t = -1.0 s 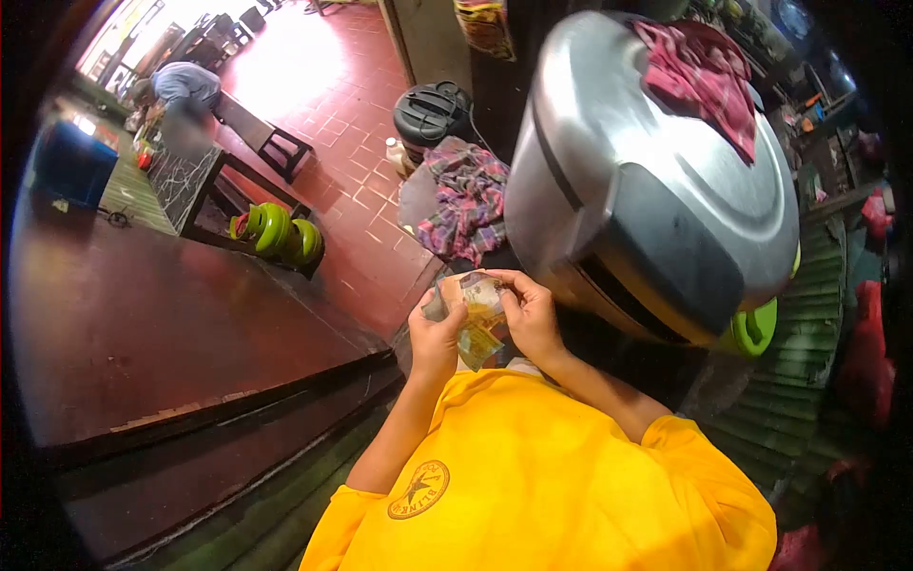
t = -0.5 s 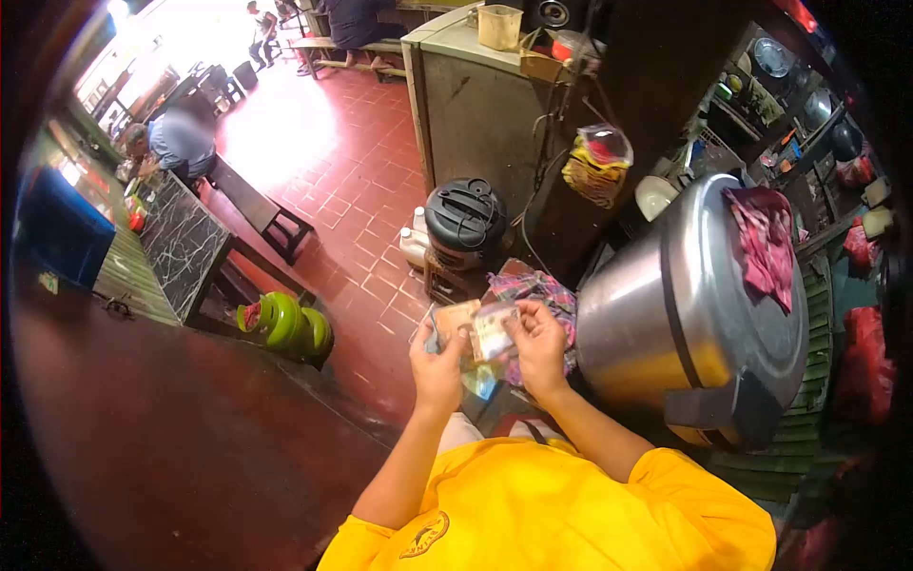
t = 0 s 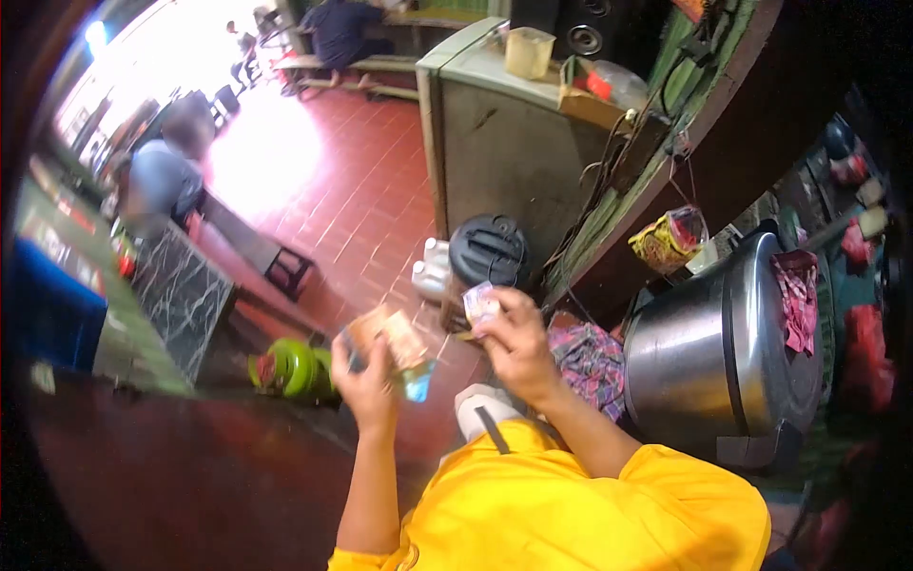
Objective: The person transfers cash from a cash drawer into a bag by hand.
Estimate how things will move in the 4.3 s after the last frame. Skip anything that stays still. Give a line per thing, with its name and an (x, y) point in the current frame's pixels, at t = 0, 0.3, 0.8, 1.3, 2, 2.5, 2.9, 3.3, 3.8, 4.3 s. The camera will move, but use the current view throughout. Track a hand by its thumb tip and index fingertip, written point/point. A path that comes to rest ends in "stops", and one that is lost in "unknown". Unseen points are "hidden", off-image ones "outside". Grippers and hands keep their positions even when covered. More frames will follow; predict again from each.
bunch of banknotes: (397, 347) (338, 281) (273, 193) (259, 130) (235, 97) (221, 89) (207, 87) (194, 92) (182, 95) (167, 105)
left hand: (381, 337)/(367, 325) (326, 273)/(315, 268) (273, 185)/(268, 186) (255, 127)/(253, 126) (233, 99)/(231, 99) (218, 89)/(217, 89) (205, 87)/(204, 88) (190, 92)/(187, 95) (180, 99)/(183, 97) (159, 108)/(163, 108)
right hand: (489, 334)/(482, 329) (379, 279)/(373, 275) (282, 187)/(282, 186) (273, 120)/(273, 118) (240, 91)/(238, 92) (225, 84)/(224, 84) (209, 84)/(208, 85) (197, 90)/(196, 91) (184, 90)/(183, 90) (169, 104)/(170, 105)

